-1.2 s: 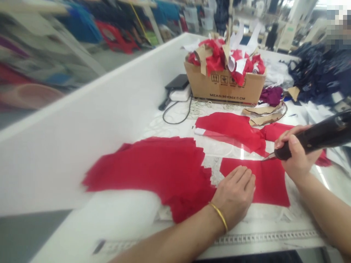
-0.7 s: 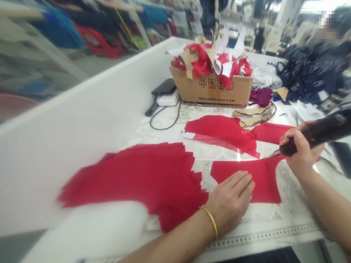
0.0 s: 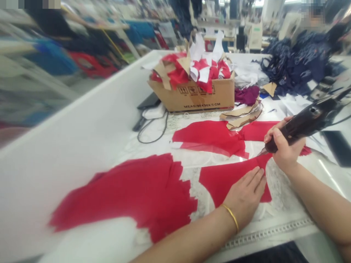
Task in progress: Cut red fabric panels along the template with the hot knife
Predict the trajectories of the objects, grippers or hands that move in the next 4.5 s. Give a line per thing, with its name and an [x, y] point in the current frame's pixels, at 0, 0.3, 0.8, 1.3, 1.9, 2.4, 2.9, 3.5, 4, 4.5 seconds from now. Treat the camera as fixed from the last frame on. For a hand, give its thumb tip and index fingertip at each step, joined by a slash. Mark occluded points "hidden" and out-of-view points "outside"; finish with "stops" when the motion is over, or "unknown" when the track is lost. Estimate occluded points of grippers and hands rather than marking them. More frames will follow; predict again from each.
black hot knife: [301, 126] [301, 126] [301, 127] [307, 123] [312, 116] [309, 118] [311, 121] hidden hidden [332, 137]
red fabric panel: [237, 180] [237, 180] [237, 180] [237, 180] [237, 180] [242, 183] [240, 197] [186, 220] [139, 201] [132, 195]
left hand: [259, 187]/[264, 176] [258, 189]/[264, 178] [258, 188]/[264, 178] [256, 189]/[264, 179] [257, 189]/[265, 179] [220, 165]/[219, 164] [214, 198]/[206, 206] [136, 215]/[132, 225] [67, 216]/[88, 217] [73, 223]/[106, 204]
right hand: [272, 129]/[274, 133] [272, 129]/[276, 130] [271, 130]/[275, 132] [279, 125]/[286, 128] [284, 118]/[299, 117] [284, 120]/[304, 118] [274, 151]/[296, 148] [225, 171]/[229, 175] [189, 209]/[190, 214] [239, 199]/[240, 205]

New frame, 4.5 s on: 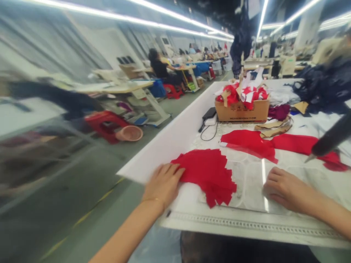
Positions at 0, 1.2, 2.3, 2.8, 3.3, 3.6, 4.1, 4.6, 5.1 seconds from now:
red fabric panel: [297, 144] [304, 145] [282, 184] [281, 184] [278, 181] [283, 181] [278, 179] [283, 181] [282, 180]
left hand: [174, 177]/[185, 172] [281, 156]/[280, 160] [268, 217]/[267, 187] [282, 220]/[280, 187] [282, 209]/[277, 184] [270, 168]/[270, 158] [252, 161]/[253, 166] [259, 185]/[258, 190] [254, 181]/[255, 187]
right hand: [269, 192]/[270, 197] [278, 187]/[282, 197] [331, 193]/[319, 189] [312, 192]/[303, 190] [277, 159]/[275, 162] [280, 159]/[280, 162] [313, 180]/[318, 186] [330, 196]/[335, 198] [331, 199]/[330, 193]

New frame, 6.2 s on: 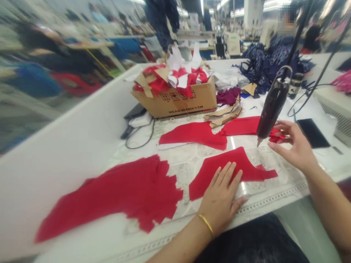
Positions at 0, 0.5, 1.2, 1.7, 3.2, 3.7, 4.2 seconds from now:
black hot knife: [273, 108] [273, 108] [273, 108] [298, 122] hidden [263, 110] [262, 113]
red fabric panel: [225, 169] [225, 169] [225, 169] [225, 169] [221, 168] [217, 167] [215, 173]
left hand: [244, 196]/[242, 171] [255, 194]/[250, 168] [253, 190]/[250, 167] [256, 195]/[251, 168] [249, 190]/[244, 164] [250, 190]/[245, 164] [251, 198]/[244, 167]
right hand: [266, 142]/[275, 122] [259, 166]/[268, 149] [267, 146]/[286, 121] [269, 132]/[278, 128] unknown

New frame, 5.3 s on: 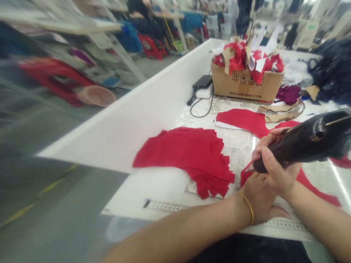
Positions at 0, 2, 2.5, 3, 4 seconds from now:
black hot knife: [307, 142] [293, 148] [298, 149] [303, 149] [313, 124]
left hand: [293, 219]/[287, 172] [302, 224]/[287, 181] unknown

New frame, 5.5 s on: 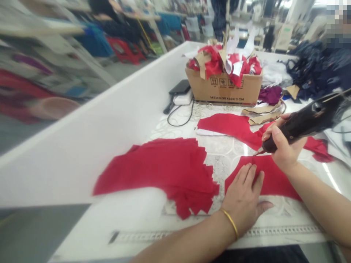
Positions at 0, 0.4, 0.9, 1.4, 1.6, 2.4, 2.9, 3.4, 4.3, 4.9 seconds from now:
black hot knife: [301, 126] [298, 126] [314, 127] [329, 128] [330, 131] [307, 165] [312, 167] [318, 164] [335, 167] [350, 174]
left hand: [274, 206]/[262, 173] [273, 205]/[261, 172] [270, 200]/[260, 171] [270, 198]/[262, 167] [256, 176]/[260, 158] [253, 171]/[260, 162] [255, 175]/[263, 174] [254, 175]/[263, 171] [265, 183]/[276, 178] [267, 187]/[286, 182]
right hand: [271, 127]/[279, 119] [271, 127]/[277, 124] [285, 127]/[290, 124] [303, 126]/[310, 124] [306, 128]/[314, 127] [257, 182]/[267, 161] [273, 180]/[282, 165] [283, 173]/[291, 164] [312, 170]/[321, 158] [330, 174]/[343, 162]

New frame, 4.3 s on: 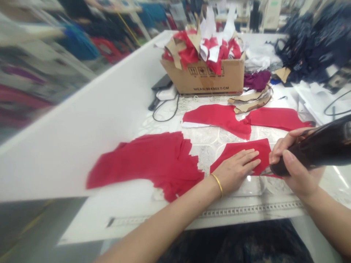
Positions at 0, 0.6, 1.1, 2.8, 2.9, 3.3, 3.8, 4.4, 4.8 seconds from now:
black hot knife: [317, 148] [340, 152] outside hidden hidden hidden outside stops
red fabric panel: [248, 153] [248, 153] [248, 153] [217, 158] [201, 151] [149, 164] [146, 157] stops
left hand: [250, 169]/[261, 163] [252, 172]/[270, 166] [249, 172]/[272, 165] [181, 144]/[183, 143] [154, 133]/[157, 131] [99, 166]/[117, 157] [143, 162]/[143, 154] [244, 137]/[246, 136] [248, 128]/[248, 131]
right hand: [279, 150]/[290, 137] [298, 152]/[312, 139] [312, 152]/[325, 140] unknown

